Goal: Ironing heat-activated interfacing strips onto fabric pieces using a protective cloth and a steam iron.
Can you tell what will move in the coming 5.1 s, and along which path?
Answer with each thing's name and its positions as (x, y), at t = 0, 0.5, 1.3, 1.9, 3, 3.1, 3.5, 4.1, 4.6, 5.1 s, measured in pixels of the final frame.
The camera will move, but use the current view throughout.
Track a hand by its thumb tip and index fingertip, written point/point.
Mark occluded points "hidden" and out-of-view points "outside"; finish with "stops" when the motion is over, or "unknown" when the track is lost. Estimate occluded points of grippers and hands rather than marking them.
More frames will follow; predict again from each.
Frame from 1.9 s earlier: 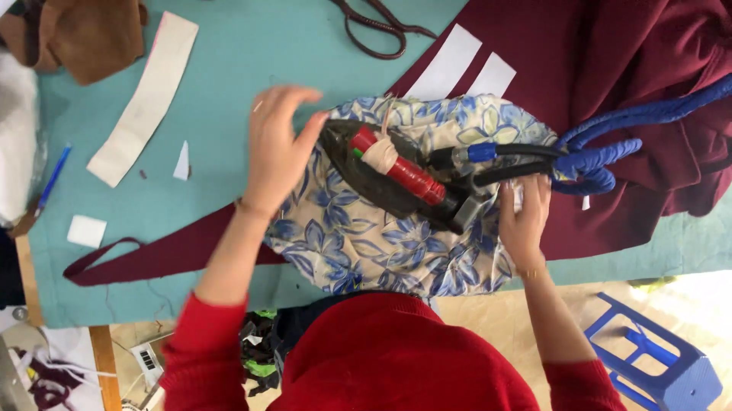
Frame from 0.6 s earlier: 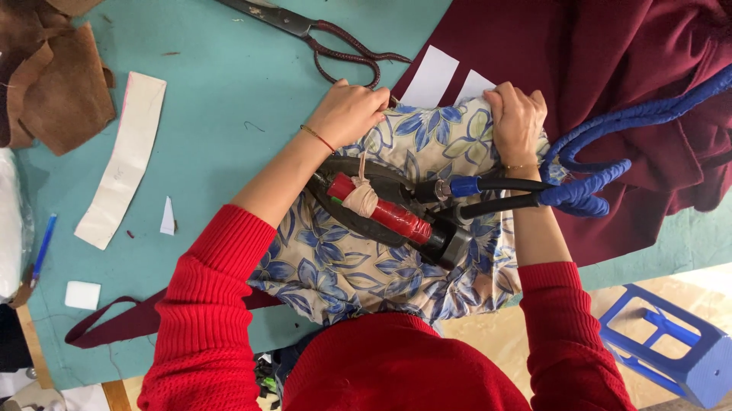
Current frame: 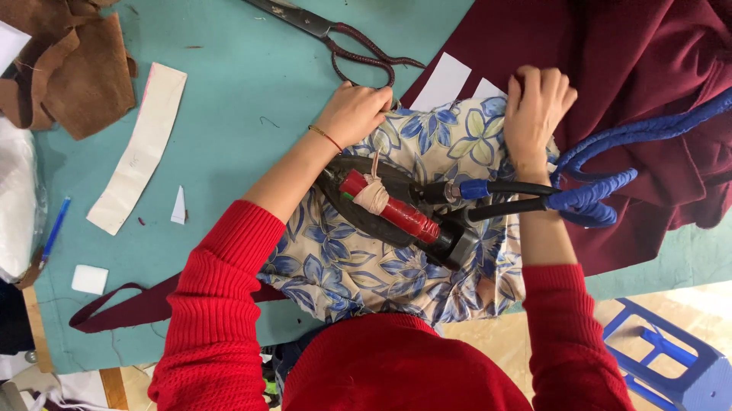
steam iron with red handle: (395, 211) (395, 211) (388, 207) (409, 210) (474, 160) (480, 159) (498, 141) (496, 138) (495, 136) (516, 165)
blue floral pressing cloth: (406, 215) (408, 216) (386, 252) (386, 252) (373, 252) (383, 254) (431, 265) (440, 260) (437, 274) (429, 298)
left hand: (384, 113)/(384, 112) (380, 113)/(382, 107) (347, 294)/(328, 262) (344, 290)/(329, 261) (296, 227)/(291, 234) (325, 240)/(321, 242) (467, 325)/(468, 322) (430, 307)/(427, 282) (411, 316)/(408, 293) (406, 322)/(406, 299)
right hand: (510, 82)/(517, 77) (500, 190)/(514, 160) (352, 222)/(363, 169) (377, 228)/(383, 181) (461, 192)/(471, 173) (467, 182)/(479, 174) (470, 185)/(476, 170) (470, 179)/(475, 163) (469, 185)/(478, 162) (503, 223)/(502, 200)

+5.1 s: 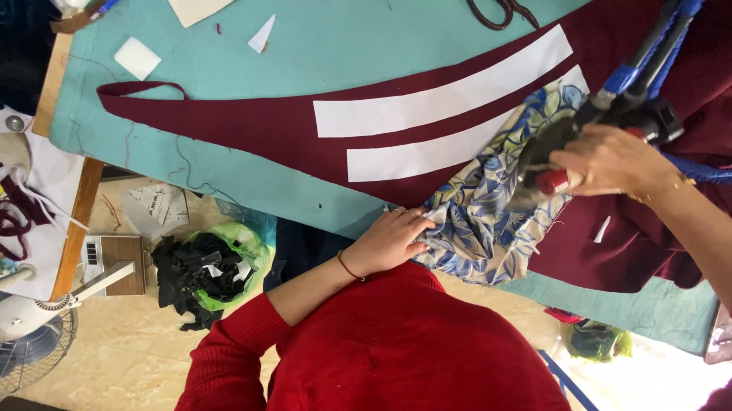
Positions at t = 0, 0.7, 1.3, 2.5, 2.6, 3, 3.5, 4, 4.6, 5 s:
steam iron with red handle: (583, 146) (433, 127) (381, 116) (377, 120) (377, 117) (438, 149) (477, 179) (371, 126) (365, 126) (362, 125)
blue floral pressing cloth: (498, 200) (491, 207) (495, 187) (473, 199) stops
left hand: (425, 247)/(433, 228) (432, 255)/(436, 240) (436, 253)/(442, 236) (415, 236)/(418, 209) (414, 237)/(418, 210) (383, 220)/(385, 212) (269, 151)/(257, 142) (244, 141)/(227, 133) (237, 141)/(226, 134) (234, 147)/(223, 136)
right hand: (554, 190)/(561, 169) (408, 146)/(412, 97) (349, 135)/(358, 95) (340, 127)/(353, 94) (340, 123)/(353, 91) (412, 171)/(420, 134) (450, 198)/(451, 162) (332, 143)/(342, 110) (324, 139)/(341, 100) (329, 134)/(338, 97)

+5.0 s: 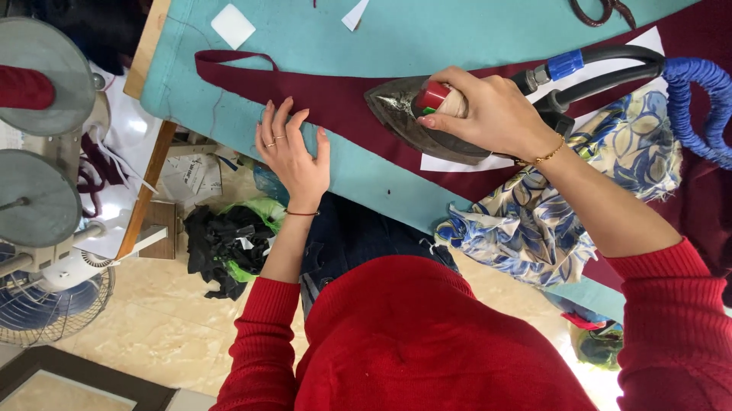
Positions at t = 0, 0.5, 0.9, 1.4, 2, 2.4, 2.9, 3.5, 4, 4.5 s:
steam iron with red handle: (457, 116) (460, 115) (459, 117) (509, 102) (514, 141) (487, 152) (489, 152) (490, 153) (490, 150) (495, 149)
maroon fabric: (589, 126) (589, 126) (589, 126) (589, 126) (589, 126) (589, 126) (589, 126) (590, 136) (585, 132) (579, 139)
left hand: (316, 126)/(309, 114) (314, 126)/(306, 113) (318, 125)/(313, 103) (319, 121)/(310, 101) (325, 121)/(305, 98) (322, 121)/(298, 97) (273, 113)/(246, 87) (248, 97)/(249, 66) (250, 99)/(233, 84) (124, 39)/(116, 30)
right hand: (425, 123)/(434, 86) (430, 122)/(436, 84) (422, 131)/(433, 89) (485, 87)/(504, 61) (491, 165)/(489, 132) (466, 175)/(468, 144) (456, 164)/(481, 143) (457, 162)/(477, 141) (456, 152)/(475, 135) (458, 156)/(477, 134)

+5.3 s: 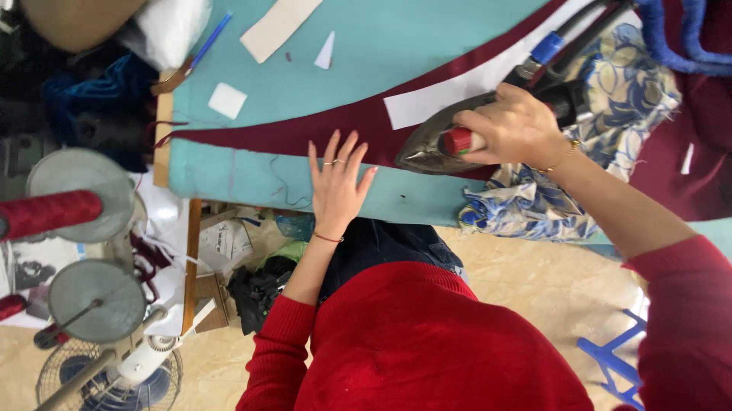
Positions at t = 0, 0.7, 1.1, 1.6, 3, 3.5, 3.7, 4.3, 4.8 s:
steam iron with red handle: (486, 132) (470, 136) (470, 136) (470, 136) (576, 160) (607, 115) (610, 88) (563, 37) (565, 33)
blue floral pressing cloth: (578, 148) (581, 145) (717, 168) outside stops
left hand: (378, 166)/(368, 145) (374, 160)/(364, 145) (373, 158)/(366, 146) (376, 157)/(347, 143) (368, 159)/(352, 148) (456, 179)/(449, 140) (459, 177)/(450, 139) (456, 175)/(444, 138) (450, 167)/(446, 138)
right hand: (456, 157)/(466, 127) (560, 176)/(577, 173) outside (613, 96)/(622, 57) (568, 185)/(542, 159) (596, 135)/(594, 124) (592, 114)/(603, 90) (561, 52)/(558, 28) (547, 39)/(562, 25)

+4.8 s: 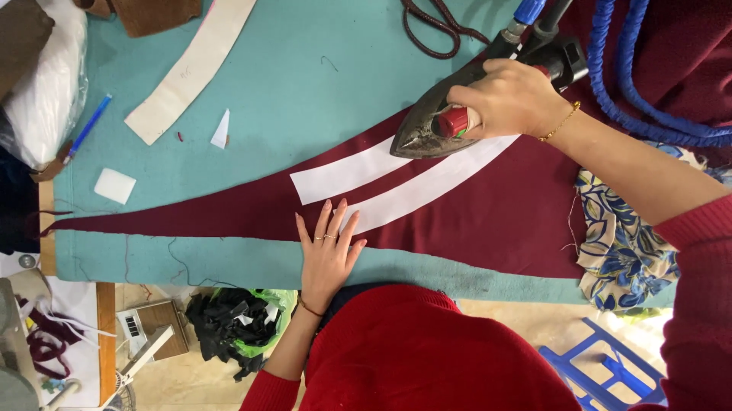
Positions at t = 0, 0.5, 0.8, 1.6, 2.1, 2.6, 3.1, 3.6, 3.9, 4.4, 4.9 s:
steam iron with red handle: (480, 100) (477, 104) (477, 104) (480, 101) (476, 107) (476, 108) (477, 109) (520, 138) (539, 166) (529, 61) (513, 60)
large tailor's scissors: (432, 18) (432, 18) (432, 18) (432, 18) outside outside outside stops
left hand: (366, 238)/(358, 211) (365, 239)/(356, 213) (358, 231)/(338, 202) (351, 202)/(338, 180) (425, 47)/outside (404, 20)/outside (352, 218)/(335, 181) (342, 229)/(324, 195) (342, 230)/(327, 197) (340, 226)/(326, 193) (338, 225)/(323, 193)
right hand: (453, 116)/(467, 104) (449, 115)/(465, 102) (451, 114)/(464, 101) (449, 115)/(464, 100) (442, 128)/(460, 102) (451, 111)/(464, 102) (451, 137)/(465, 109) (489, 150)/(507, 143) (525, 167)/(526, 166) (517, 76)/(526, 62) (501, 74)/(513, 51)

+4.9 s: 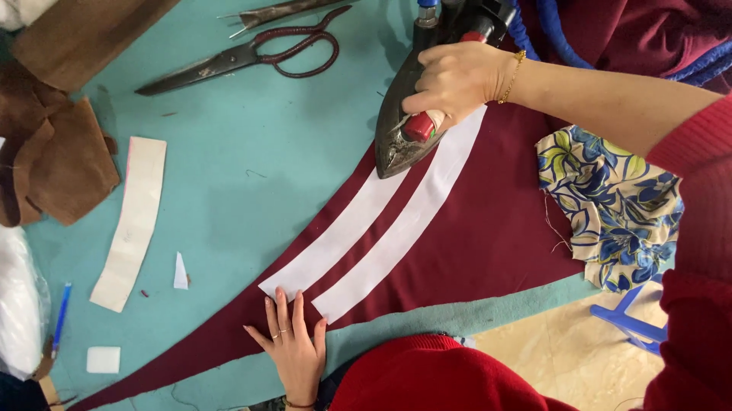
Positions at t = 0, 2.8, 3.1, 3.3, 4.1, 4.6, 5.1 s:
steam iron with red handle: (432, 97) hidden (418, 105) (418, 108) (427, 86) (504, 94) (504, 150)
left hand: (324, 315)/(298, 293) (222, 322)/(180, 326) (371, 306)/(341, 288) (405, 297)/(376, 281) (393, 290)/(358, 284) (387, 291)/(354, 285) (385, 292)/(353, 283)

